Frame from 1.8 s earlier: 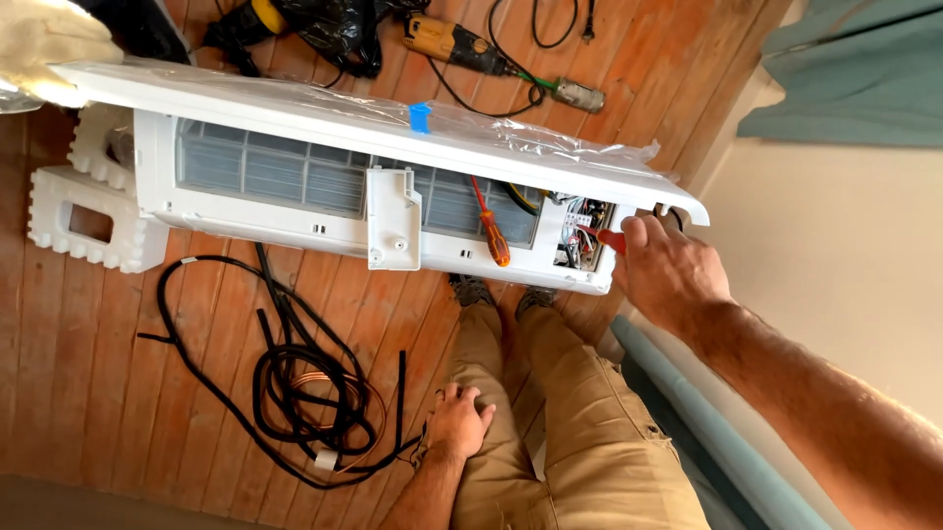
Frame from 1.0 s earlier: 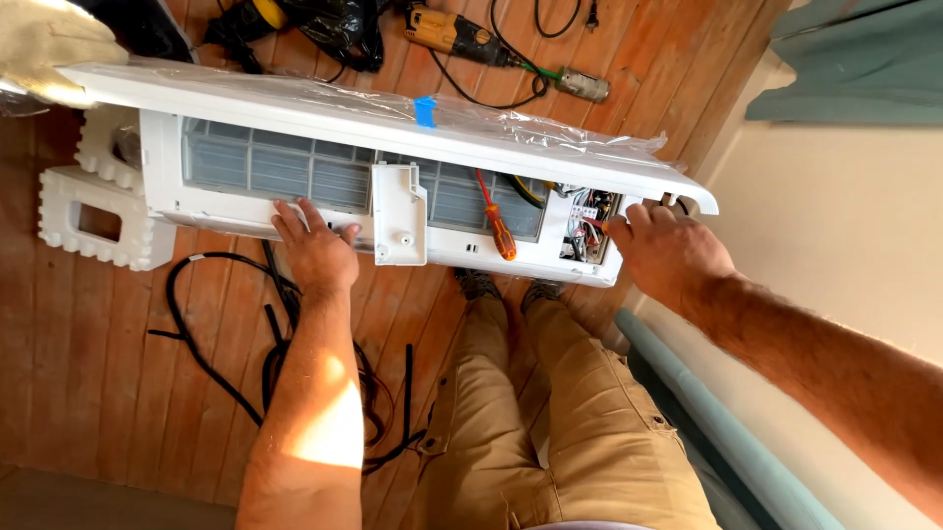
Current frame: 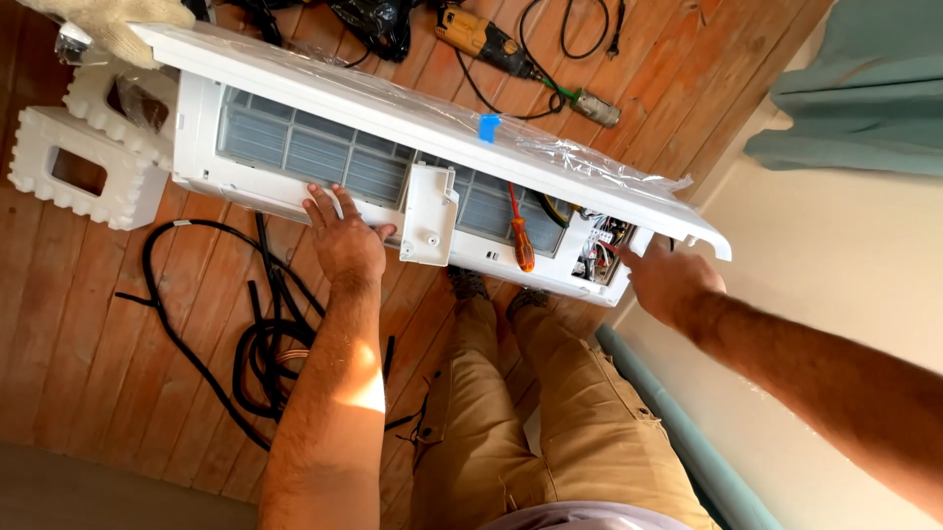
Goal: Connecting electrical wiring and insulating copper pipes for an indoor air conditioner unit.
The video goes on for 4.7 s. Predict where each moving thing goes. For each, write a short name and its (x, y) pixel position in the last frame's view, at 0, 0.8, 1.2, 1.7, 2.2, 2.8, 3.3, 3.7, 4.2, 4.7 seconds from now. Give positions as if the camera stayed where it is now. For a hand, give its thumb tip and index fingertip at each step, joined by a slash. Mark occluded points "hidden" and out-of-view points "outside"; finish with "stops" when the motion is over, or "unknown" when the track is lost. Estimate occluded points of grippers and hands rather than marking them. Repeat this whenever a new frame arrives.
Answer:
red and yellow insulated screwdriver: (617, 252) (618, 258) (628, 265) (640, 267) (584, 229) (603, 225) (594, 227) (603, 237) (593, 223) (594, 209)
left hand: (393, 227)/(331, 185) (398, 223)/(340, 177) (396, 225)/(335, 175) (547, 226)/(542, 214) (566, 207)/(568, 200) (568, 218)/(570, 211) (574, 224)/(575, 216) (576, 221)/(576, 215) (577, 224)/(580, 217) (566, 228)/(571, 214)
right hand: (653, 285)/(628, 244) (645, 286)/(629, 262) (644, 286)/(647, 280) (636, 281)/(642, 262) (589, 218)/(581, 207) (581, 227)/(581, 232) (585, 230)/(588, 218) (599, 224)/(599, 216) (592, 227)/(591, 212) (594, 212)/(589, 193)

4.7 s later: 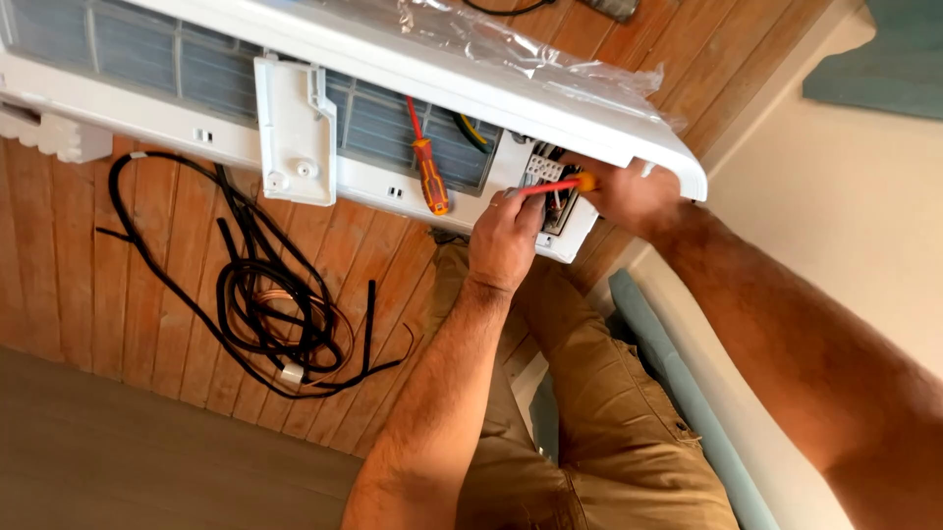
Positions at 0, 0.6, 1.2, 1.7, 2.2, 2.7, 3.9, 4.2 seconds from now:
red and yellow insulated screwdriver: (578, 183) (605, 186) (596, 188) (593, 191) (593, 186) (597, 189) (568, 200) (561, 192)
left hand: (534, 212)/(539, 190) (530, 210)/(530, 199) (527, 205)/(524, 206) (514, 201)/(511, 199) (521, 188)/(517, 186) (527, 180)/(526, 182) (540, 189)/(540, 189) (540, 187)/(539, 187)
right hand: (578, 187)/(569, 158) (585, 193)/(596, 181) (576, 195)/(583, 188) (574, 185)/(591, 187) (572, 181)/(592, 182) (569, 185)/(595, 194) (589, 221)/(581, 202) (580, 211)/(571, 193)

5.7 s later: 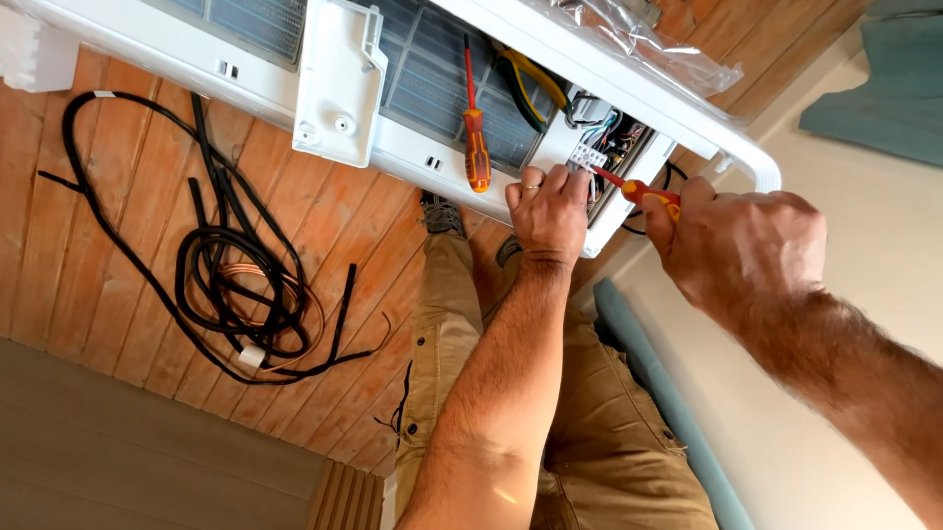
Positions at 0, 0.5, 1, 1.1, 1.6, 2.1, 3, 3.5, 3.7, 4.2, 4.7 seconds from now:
red and yellow insulated screwdriver: (635, 191) (632, 198) (641, 195) (640, 194) (633, 193) (644, 198) (669, 217) (662, 216) (665, 227) (658, 221) (642, 218)
left hand: (580, 187)/(581, 188) (580, 188)/(586, 188) (588, 190)/(589, 190) (589, 191)/(590, 189) (583, 188)/(588, 186) (599, 265)/(589, 232) (590, 252)/(589, 250) (588, 256)/(591, 252) (588, 256)/(590, 254) (581, 257)/(579, 255) (579, 254)/(575, 253)
right hand: (650, 213)/(710, 235) (632, 243)/(675, 189) (652, 221)/(707, 230) (647, 225)/(701, 219) (649, 239)/(681, 202) (685, 246)/(671, 202) (678, 237)/(694, 234) (687, 266)/(684, 218) (664, 232)/(662, 238) (658, 230)/(647, 225) (652, 245)/(644, 237)

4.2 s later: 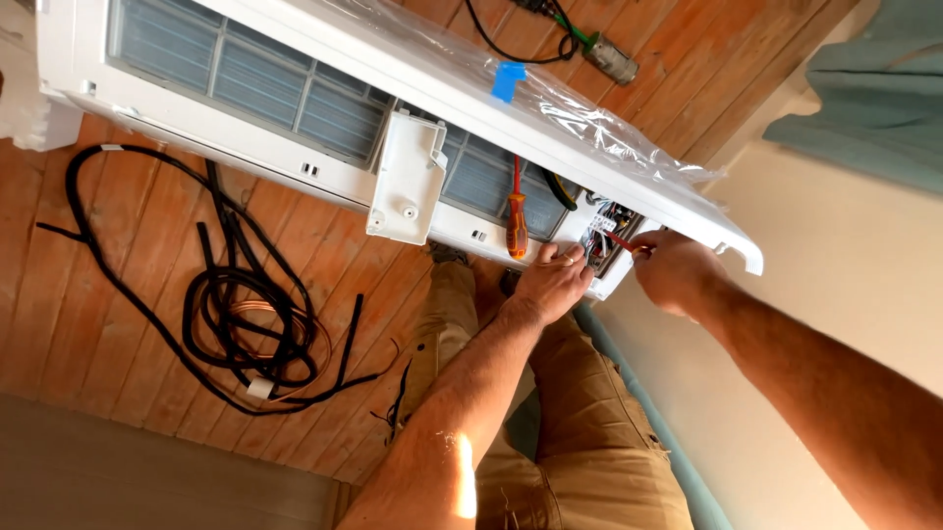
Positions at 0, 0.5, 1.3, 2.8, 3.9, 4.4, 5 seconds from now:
red and yellow insulated screwdriver: (638, 249) (625, 245) (641, 270) (537, 152) (567, 112) (561, 104) (559, 105)
left hand: (579, 279)/(577, 278) (576, 277)/(573, 277) (538, 201)/(543, 189) (508, 158)/(509, 153) (511, 159)/(514, 151) (504, 153)/(505, 157) (503, 143)/(504, 148)
right hand: (639, 259)/(630, 251) (637, 269)/(630, 260) (641, 284)/(647, 265) (525, 163)/(531, 156) (546, 125)/(554, 93) (539, 118)/(547, 104) (535, 121)/(543, 93)

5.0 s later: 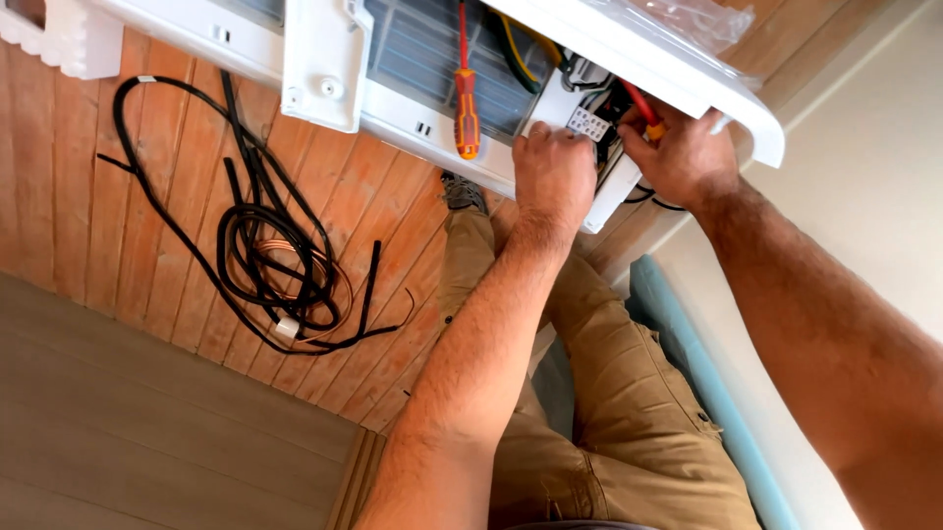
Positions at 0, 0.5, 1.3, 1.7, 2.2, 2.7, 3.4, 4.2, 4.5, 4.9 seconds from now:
red and yellow insulated screwdriver: (653, 125) (658, 122) (664, 110) (677, 38) hidden hidden (722, 50) (725, 77) (734, 119) (730, 142)
left hand: (579, 154)/(578, 160) (589, 155)/(580, 158) (593, 150)/(584, 149) (600, 99)/(584, 95) (617, 41)/(610, 45) (619, 50)/(614, 45) (634, 65)/(635, 60) (642, 91)/(649, 82) (626, 114)/(628, 111) (635, 111)/(622, 124)
right hand: (622, 138)/(637, 109) (627, 132)/(646, 98) (636, 119)/(646, 107) (646, 54)/(654, 42) unknown

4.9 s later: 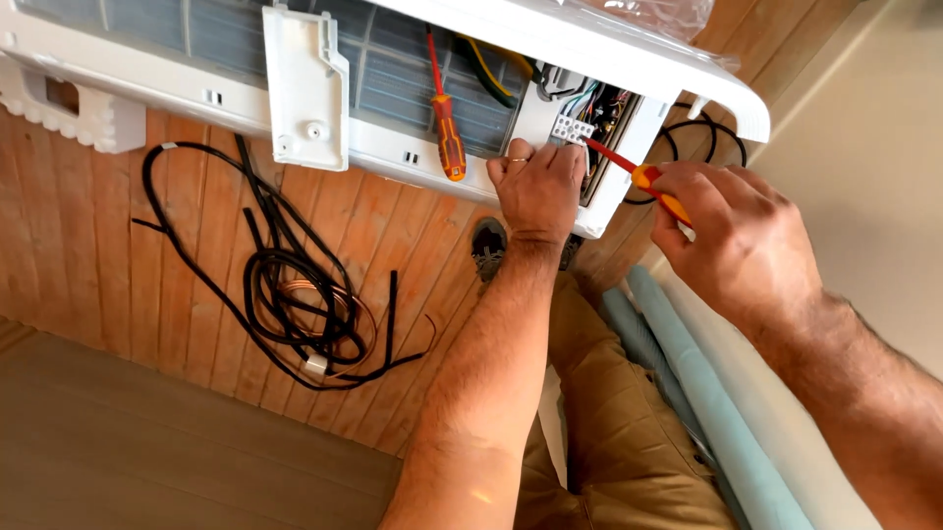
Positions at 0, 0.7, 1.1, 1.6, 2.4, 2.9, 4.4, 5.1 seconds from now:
red and yellow insulated screwdriver: (645, 178) (593, 151) (590, 154) (604, 155) (601, 168) (595, 170) (656, 144) (647, 154)
left hand: (579, 151)/(570, 165) (574, 150)/(567, 164) (570, 155)/(563, 171) (567, 163)/(562, 173) (565, 170)/(562, 181) (564, 172)/(559, 184) (579, 205)/(589, 195) (579, 211)/(586, 203)
right hand: (661, 203)/(669, 182) (647, 171)/(613, 144) (605, 188)/(661, 146) (601, 176)/(681, 158) (609, 204)/(670, 175) (589, 204)/(642, 149) (697, 185)/(709, 147) (664, 176)/(694, 188)

